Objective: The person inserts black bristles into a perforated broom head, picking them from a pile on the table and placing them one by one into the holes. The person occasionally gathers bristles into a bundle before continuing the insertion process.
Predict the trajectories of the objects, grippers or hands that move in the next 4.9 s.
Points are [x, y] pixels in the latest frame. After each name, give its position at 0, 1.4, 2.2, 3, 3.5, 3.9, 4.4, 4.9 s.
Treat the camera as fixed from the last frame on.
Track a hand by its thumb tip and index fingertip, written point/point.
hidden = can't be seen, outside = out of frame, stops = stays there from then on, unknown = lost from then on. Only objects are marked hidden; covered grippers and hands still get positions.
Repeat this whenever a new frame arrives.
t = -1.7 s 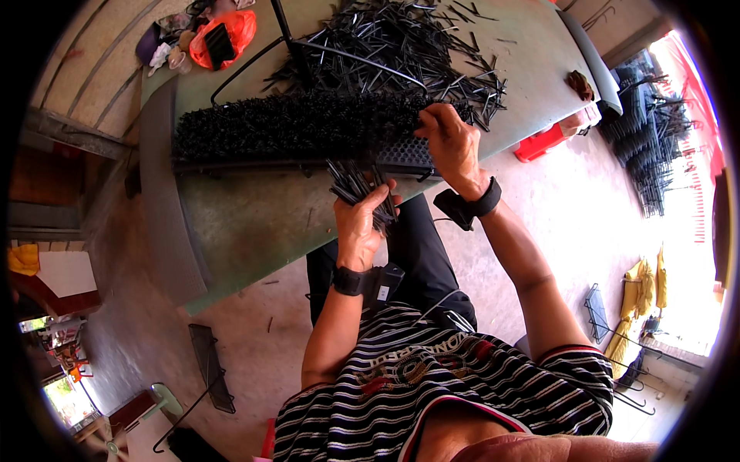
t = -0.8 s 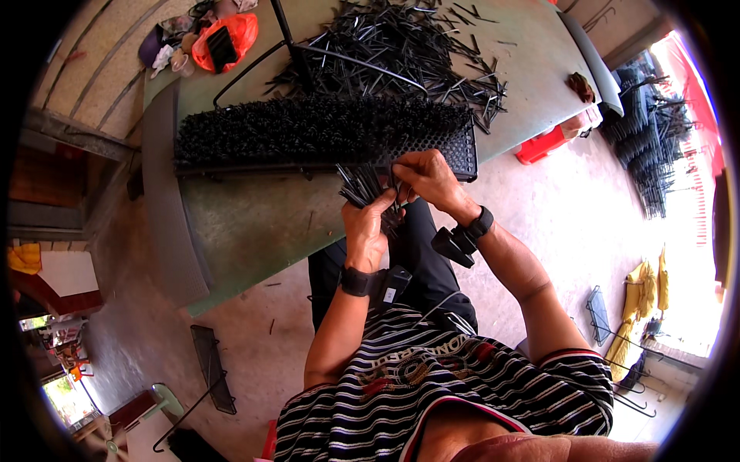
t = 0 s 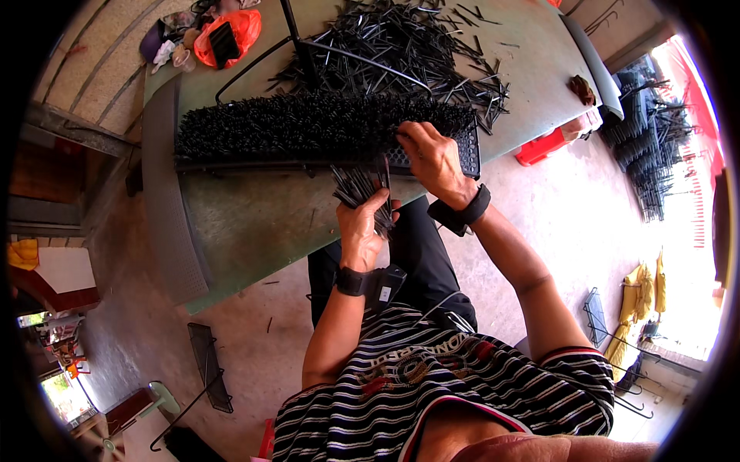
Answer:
bundle of black bristles: [367, 194] [370, 195] [361, 198] [380, 201] [381, 199] [385, 194] [379, 192] [374, 193]
left hand: [386, 190]/[380, 185] [392, 195]/[387, 185] [383, 195]/[376, 187] [401, 199]/[399, 190] [405, 202]/[402, 189] [408, 196]/[406, 186] [400, 194]/[399, 185] [396, 192]/[394, 185]
right hand: [405, 139]/[404, 130] [408, 152]/[408, 150] [401, 149]/[401, 143] [425, 134]/[425, 127] [407, 136]/[406, 132] [407, 170]/[407, 167] [424, 134]/[429, 128] [406, 162]/[408, 155]

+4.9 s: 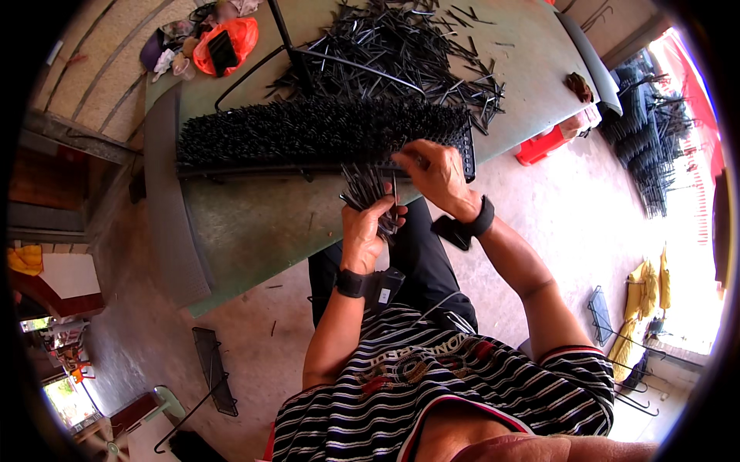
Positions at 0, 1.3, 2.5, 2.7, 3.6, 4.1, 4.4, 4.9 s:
bundle of black bristles: [370, 196] [379, 194] [384, 196] [388, 195] [389, 199] [395, 203] [393, 201] [419, 238]
left hand: [392, 195]/[389, 188] [397, 190]/[398, 183] [404, 200]/[401, 190] [402, 201]/[399, 194] [406, 202]/[407, 189] [414, 206]/[412, 193] [411, 206]/[411, 193] [441, 227]/[445, 221]
right hand: [401, 165]/[403, 158] [422, 151]/[415, 159] [409, 178]/[413, 174] [392, 207]/[404, 199] [449, 138]/[441, 140] [431, 130]/[435, 126] [424, 156]/[410, 136] [435, 222]/[425, 206]

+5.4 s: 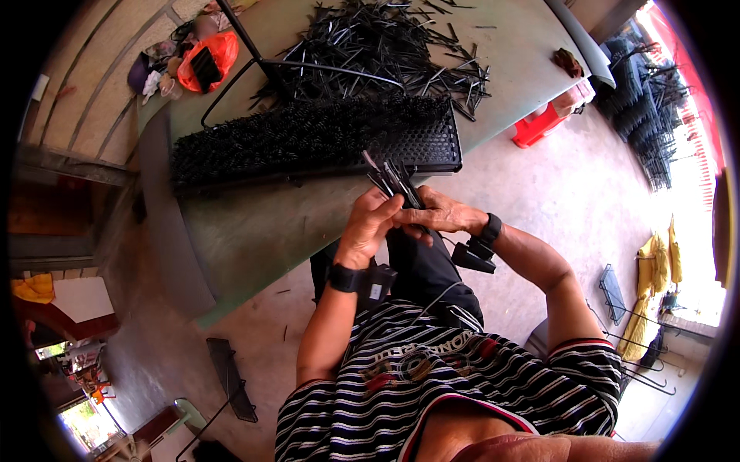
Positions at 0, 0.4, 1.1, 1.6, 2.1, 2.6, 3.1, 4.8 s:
left hand: [393, 194]/[403, 182] [390, 169]/[395, 172] [410, 186]/[408, 175] [405, 187]/[399, 180] [403, 192]/[400, 190] [411, 186]/[408, 178] stops
right hand: [396, 216]/[404, 224] [413, 188]/[396, 213] [425, 161]/[408, 168] [434, 124]/[434, 115] [420, 116]/[419, 109] [414, 151]/[415, 157] [432, 110]/[435, 102] [428, 126]/[428, 122]

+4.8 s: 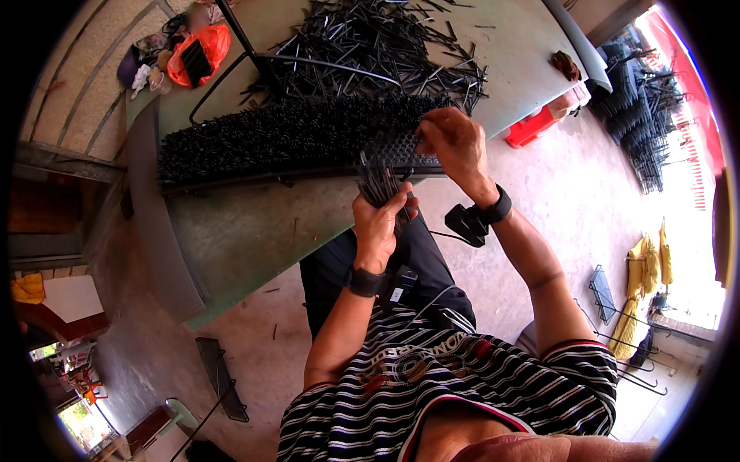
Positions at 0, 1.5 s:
right hand: [428, 127]/[427, 123] [408, 135]/[405, 127]

